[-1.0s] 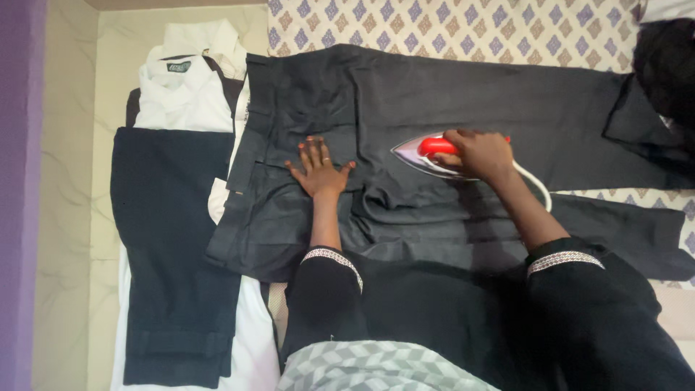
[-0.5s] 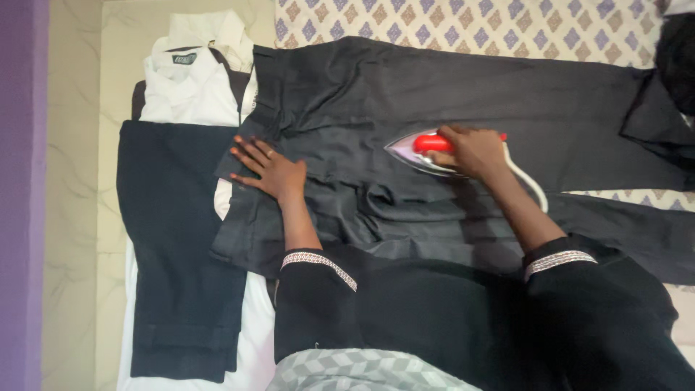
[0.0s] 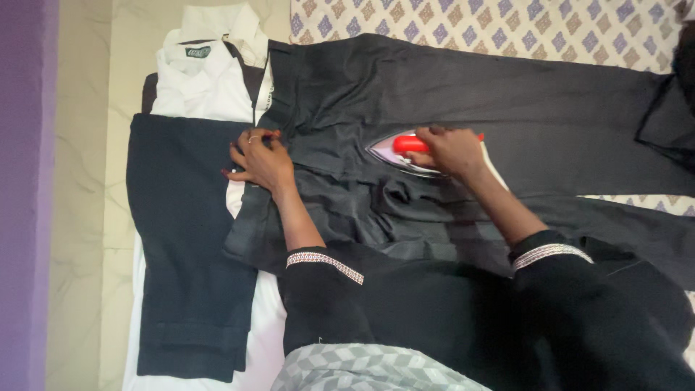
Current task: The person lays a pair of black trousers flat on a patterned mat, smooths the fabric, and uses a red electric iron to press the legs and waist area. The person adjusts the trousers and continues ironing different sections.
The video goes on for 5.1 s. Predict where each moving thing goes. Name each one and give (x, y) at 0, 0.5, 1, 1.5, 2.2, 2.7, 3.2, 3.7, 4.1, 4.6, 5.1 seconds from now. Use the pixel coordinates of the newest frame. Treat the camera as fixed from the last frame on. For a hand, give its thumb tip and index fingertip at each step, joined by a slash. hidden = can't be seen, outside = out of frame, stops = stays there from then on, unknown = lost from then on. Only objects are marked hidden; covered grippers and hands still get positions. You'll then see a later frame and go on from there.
red electric iron: (419, 152) (444, 107) (349, 143) (427, 145) (380, 133) (470, 131) (440, 114) (384, 115) (495, 108) (373, 66) (423, 72)
black trousers: (440, 178) (441, 171) (430, 173) (438, 175) (441, 174) (450, 165) (448, 176) (459, 181) stops
left hand: (277, 137)/(267, 131) (265, 134)/(256, 135) (260, 144)/(251, 143) (262, 142)/(253, 141) (264, 145)/(255, 145) (275, 72)/(244, 75) (248, 70)/(235, 65) (334, 117)/(324, 91) (345, 120)/(334, 98) (345, 120)/(335, 99) (341, 118)/(328, 94)
right hand: (410, 158)/(425, 137) (435, 122)/(450, 91) (332, 139)/(351, 123) (411, 144)/(433, 129) (361, 128)/(385, 117) (458, 129)/(482, 115) (422, 116)/(446, 100) (368, 108)/(392, 95) (481, 98)/(510, 89) (365, 68)/(385, 47) (406, 63)/(432, 50)

